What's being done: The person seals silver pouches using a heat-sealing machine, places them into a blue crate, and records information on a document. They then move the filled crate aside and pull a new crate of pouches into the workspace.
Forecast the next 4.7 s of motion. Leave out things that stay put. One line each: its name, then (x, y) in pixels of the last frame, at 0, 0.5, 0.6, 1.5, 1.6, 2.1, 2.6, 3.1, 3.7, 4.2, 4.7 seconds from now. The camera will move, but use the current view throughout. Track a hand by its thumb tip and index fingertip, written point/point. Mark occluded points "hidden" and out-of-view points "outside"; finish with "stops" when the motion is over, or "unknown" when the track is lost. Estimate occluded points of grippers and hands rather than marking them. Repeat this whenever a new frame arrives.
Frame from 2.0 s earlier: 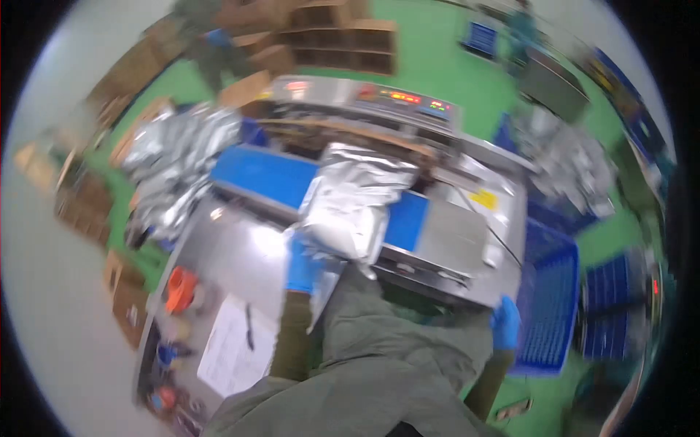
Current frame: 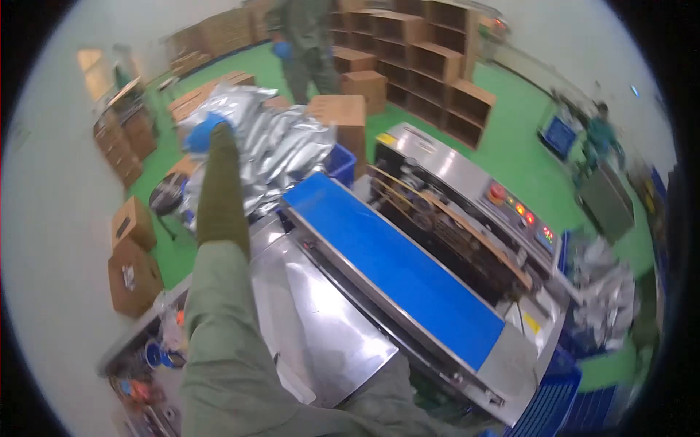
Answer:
silver foil pouch: hidden outside outside outside outside outside (576, 359) (573, 363) (549, 345) (500, 344) (461, 323)

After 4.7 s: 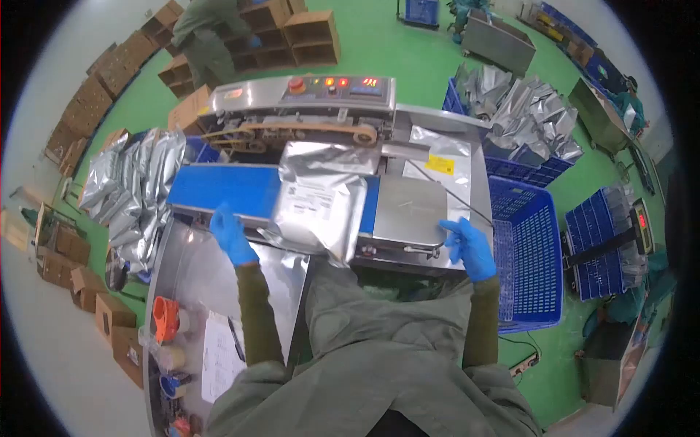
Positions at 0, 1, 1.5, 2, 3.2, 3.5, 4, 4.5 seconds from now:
silver foil pouch: (320, 200) (184, 184) (95, 161) (68, 163) hidden hidden (90, 179) (90, 179)
silver foil pouch: hidden hidden hidden hidden (502, 318) (508, 307) (518, 285) (486, 164)
left hand: (229, 210)/(232, 207) (171, 204)/(176, 197) (95, 170)/(85, 179) (68, 173)/(67, 183) (229, 220)/(228, 217) (251, 236)/(246, 227) (320, 225)/(320, 210) (454, 177)/(447, 145)
right hand: (462, 219)/(444, 225) (466, 266)/(451, 270) (441, 265)/(432, 268) (429, 263)/(424, 268) (518, 311)/(518, 313) (506, 314)/(512, 309) (547, 275)/(548, 280) (571, 150)/(562, 150)

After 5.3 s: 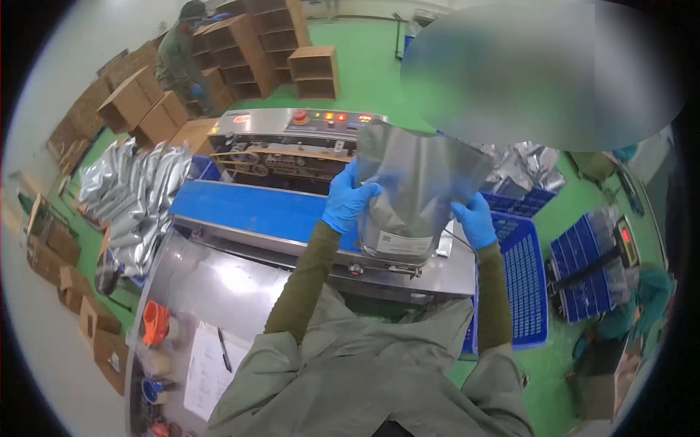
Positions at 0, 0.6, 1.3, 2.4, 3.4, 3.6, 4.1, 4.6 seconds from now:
silver foil pouch: (413, 191) (410, 218) (324, 220) (188, 194) (178, 156) (183, 157) hidden hidden
left hand: (375, 177)/(378, 172) (377, 180)/(381, 193) (260, 185)/(258, 192) (172, 212)/(178, 209) (173, 179)/(162, 189) (171, 178)/(164, 187) (177, 176)/(166, 172) (171, 341)/(158, 332)
right hand: (452, 200)/(451, 193) (452, 197)/(443, 201) (420, 223)/(408, 230) (431, 278)/(418, 280) (425, 283)/(419, 291) (429, 285)/(423, 292) (420, 284)/(406, 290) (344, 292)/(339, 286)

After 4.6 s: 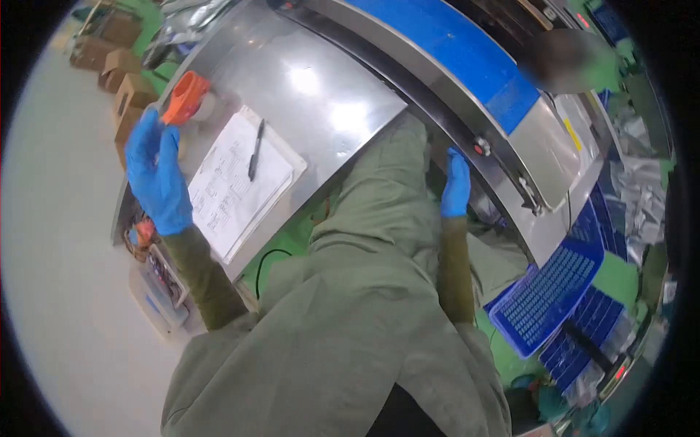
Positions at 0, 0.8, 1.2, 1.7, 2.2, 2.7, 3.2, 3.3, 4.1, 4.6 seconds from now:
black pen: (256, 151) (256, 151) (256, 151) (255, 156) (308, 173) (236, 175) (232, 175) (233, 175) (232, 174) (200, 196)
paper record document: (241, 184) (241, 184) (234, 187) (255, 174) (268, 188) (268, 194) stops
left hand: (171, 132)/(155, 116) (337, 263)/(323, 229) (173, 184)/(175, 193) (203, 148)/(205, 144) (197, 159)/(197, 154) (183, 158)/(191, 170) (183, 158)/(191, 170) (182, 158)/(190, 170) (182, 158)/(191, 170) (184, 158)/(194, 165)
right hand: (448, 161)/(445, 150) (409, 154)/(403, 142) (263, 146)/(250, 138) (243, 154)/(246, 148) (279, 163)/(280, 166) (224, 170)/(227, 170) (220, 171)/(224, 170) (221, 171)/(225, 170) (221, 170)/(225, 169) (187, 193)/(200, 194)

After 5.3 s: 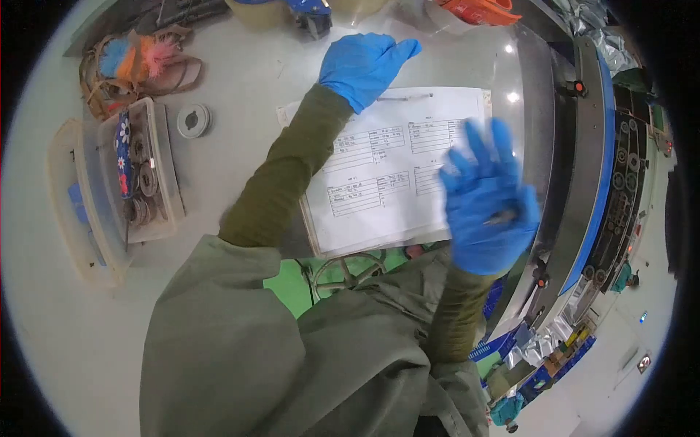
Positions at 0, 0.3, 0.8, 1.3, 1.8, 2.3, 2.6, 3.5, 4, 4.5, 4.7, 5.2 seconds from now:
black pen: (501, 216) (474, 197) (414, 210) (414, 206) (413, 207) (415, 207) (416, 206) (441, 202) (420, 225) (423, 221) stops
paper record document: (388, 169) (388, 169) (388, 169) (388, 169) (388, 169) (388, 169) (388, 169) (387, 152) stops
left hand: (410, 57)/(392, 56) (411, 54)/(391, 60) (412, 53)/(386, 62) (413, 54)/(385, 64) (414, 52)/(385, 64) (414, 53)/(384, 65) (414, 54)/(384, 65) (423, 55)/(397, 66) (426, 58)/(400, 74) stops
right hand: (531, 188)/(483, 125) (482, 176)/(445, 144) (386, 174)/(396, 173) (385, 169)/(398, 173) (385, 169)/(399, 174) (388, 168)/(402, 175) (388, 168)/(403, 175) (415, 160)/(419, 158) (392, 190)/(403, 183) (394, 182)/(407, 194) stops

